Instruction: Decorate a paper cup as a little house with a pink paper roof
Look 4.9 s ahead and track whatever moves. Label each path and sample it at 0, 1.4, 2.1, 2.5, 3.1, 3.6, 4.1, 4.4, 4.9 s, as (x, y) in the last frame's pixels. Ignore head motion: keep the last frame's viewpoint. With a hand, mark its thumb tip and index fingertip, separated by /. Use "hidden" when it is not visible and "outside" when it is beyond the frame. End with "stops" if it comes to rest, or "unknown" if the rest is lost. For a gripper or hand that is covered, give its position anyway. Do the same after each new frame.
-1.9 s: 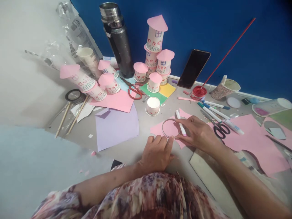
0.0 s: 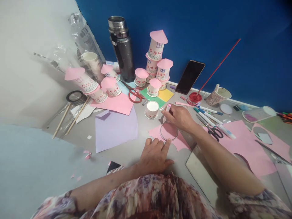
thin metal bangle: (169, 131) (144, 126) stops
white marker with pink tip: (167, 112) (213, 120) (201, 138) (202, 138) (202, 125) (211, 118) stops
pink marker cap: hidden (153, 151) (167, 140) (172, 141) (180, 125) (202, 111) stops
scalloped pink paper piece: (168, 134) (168, 134) (168, 134) (168, 134) (168, 134) (171, 136) (178, 132) (178, 114) (183, 108)
black-handled scissors: (212, 129) (212, 129) (212, 129) (212, 129) (212, 129) (210, 130) (211, 133) (223, 119) (200, 128)
left hand: (177, 162)/(169, 140) (146, 137)/(146, 137) (167, 141)/(164, 141) (171, 142)/(167, 142) (174, 134)/(173, 129) (165, 127)/(166, 122) (180, 125)/(174, 127) (181, 101)/(177, 100) (188, 100)/(179, 96)
right hand: (163, 111)/(167, 115) (208, 117)/(205, 120) (195, 137)/(189, 137) (194, 137)/(188, 138) (197, 122)/(190, 123) (217, 131)/(218, 130) (218, 137)/(218, 138) (218, 128)/(209, 123) (206, 134)/(189, 136)

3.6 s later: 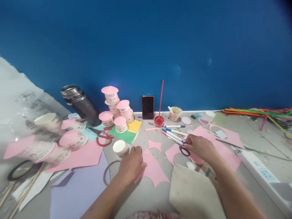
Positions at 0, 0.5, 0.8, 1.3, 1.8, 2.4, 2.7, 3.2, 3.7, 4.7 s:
scalloped pink paper piece: (152, 168) (151, 164) (140, 149) (142, 142) (143, 149) (143, 151) (143, 151) (142, 151) stops
black-handled scissors: (182, 147) (183, 150) (177, 138) (160, 156) (159, 160) (158, 161) (158, 161) (157, 161) stops
left hand: (141, 162)/(141, 156) (147, 158)/(143, 162) (132, 141)/(135, 137) (135, 140)/(135, 132) (140, 145)/(143, 143) (136, 144)/(140, 142) (136, 144)/(141, 143) (135, 144)/(139, 140) (138, 145)/(140, 142) (137, 143)/(140, 144)
right hand: (187, 145)/(187, 144) (189, 152)/(190, 153) (175, 149)/(173, 144) (159, 165)/(159, 166) (155, 171)/(159, 174) (150, 170)/(158, 176) (150, 171)/(158, 176) (152, 168)/(161, 176) (153, 168)/(161, 175) (153, 170)/(158, 176)

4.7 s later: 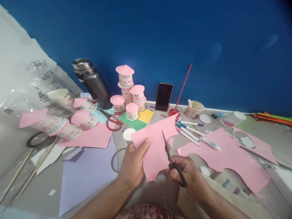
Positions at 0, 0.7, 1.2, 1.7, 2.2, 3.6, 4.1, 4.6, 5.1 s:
scalloped pink paper piece: (154, 147) (153, 147) (151, 147) (150, 147) (147, 149) (144, 150) (143, 152) (142, 155) (139, 158)
black-handled scissors: (171, 161) (170, 161) (169, 161) (169, 161) (168, 161) (168, 163) (168, 164) (168, 165) (167, 167)
left hand: (154, 137)/(154, 137) (154, 137)/(154, 134) (152, 137)/(153, 135) (152, 137)/(153, 135) (150, 136)/(153, 138) (147, 144)/(145, 149) (149, 144)/(144, 155) (149, 145)/(143, 159) (146, 147)/(140, 151)
right hand: (171, 171)/(170, 176) (170, 172)/(169, 176) (164, 174)/(169, 177) (164, 175)/(169, 178) (163, 177)/(170, 178) (163, 181)/(169, 182) (164, 180)/(171, 183) (164, 184)/(170, 183) (164, 187)/(170, 185)

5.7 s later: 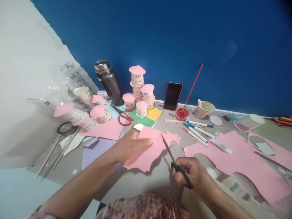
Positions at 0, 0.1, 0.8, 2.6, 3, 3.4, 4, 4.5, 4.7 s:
scalloped pink paper piece: (145, 149) (145, 149) hidden (144, 153) (144, 154) (142, 155) (140, 156) stops
black-handled scissors: (174, 162) (174, 162) (174, 164) (173, 163) (173, 163) (173, 163) (172, 166) stops
right hand: (170, 179)/(175, 179) (170, 178)/(175, 179) (171, 181)/(175, 182) (170, 180)/(175, 181) (170, 181)/(175, 181) (170, 182)/(174, 182) (168, 187)/(175, 184) (169, 186)/(176, 186) (170, 192)/(177, 188)

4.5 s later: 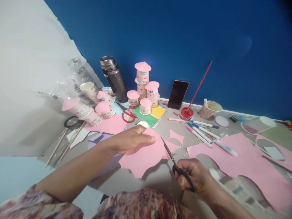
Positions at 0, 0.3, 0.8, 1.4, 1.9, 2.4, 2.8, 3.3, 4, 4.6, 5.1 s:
scalloped pink paper piece: (143, 153) (142, 154) (141, 155) (140, 157) (140, 159) (140, 159) (139, 159) (138, 159) (140, 155) (149, 136) (151, 135)
black-handled scissors: (175, 164) (175, 166) (175, 167) (175, 168) (175, 167) (175, 168) (175, 168) (175, 169) (177, 166) (181, 159) (180, 155)
left hand: (159, 140)/(143, 138) (158, 142)/(143, 137) (157, 145)/(149, 140) (158, 149)/(147, 143) (160, 151)/(145, 141) (158, 150)/(145, 141) (161, 153)/(143, 138) (160, 156)/(149, 145) (160, 141)/(147, 146) (166, 141)/(166, 157) (166, 133)/(173, 147)
right hand: (172, 184)/(178, 184) (173, 189)/(180, 186) (173, 189)/(179, 186) (173, 192)/(179, 187) (178, 192)/(179, 188) (180, 188)/(180, 188) (177, 191)/(181, 189) (177, 194)/(182, 190) (178, 187)/(183, 185) (180, 171)/(180, 175) (181, 164)/(179, 171)

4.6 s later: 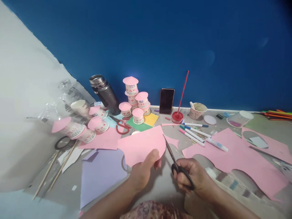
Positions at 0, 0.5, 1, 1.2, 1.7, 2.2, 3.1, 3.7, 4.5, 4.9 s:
left hand: (158, 148)/(161, 164) (158, 140)/(167, 153) (156, 141)/(166, 155) (157, 140)/(165, 156) (159, 143)/(166, 158) (159, 144)/(168, 160) (158, 145)/(166, 161) (158, 147)/(166, 159) (157, 151)/(166, 166) (156, 152)/(164, 169)
right hand: (174, 176)/(177, 180) (174, 169)/(176, 176) (173, 170)/(176, 177) (173, 172)/(176, 177) (176, 173)/(176, 180) (177, 173)/(177, 179) (171, 180)/(177, 181) (173, 179)/(177, 182) (172, 182)/(176, 182) (171, 183)/(177, 184)

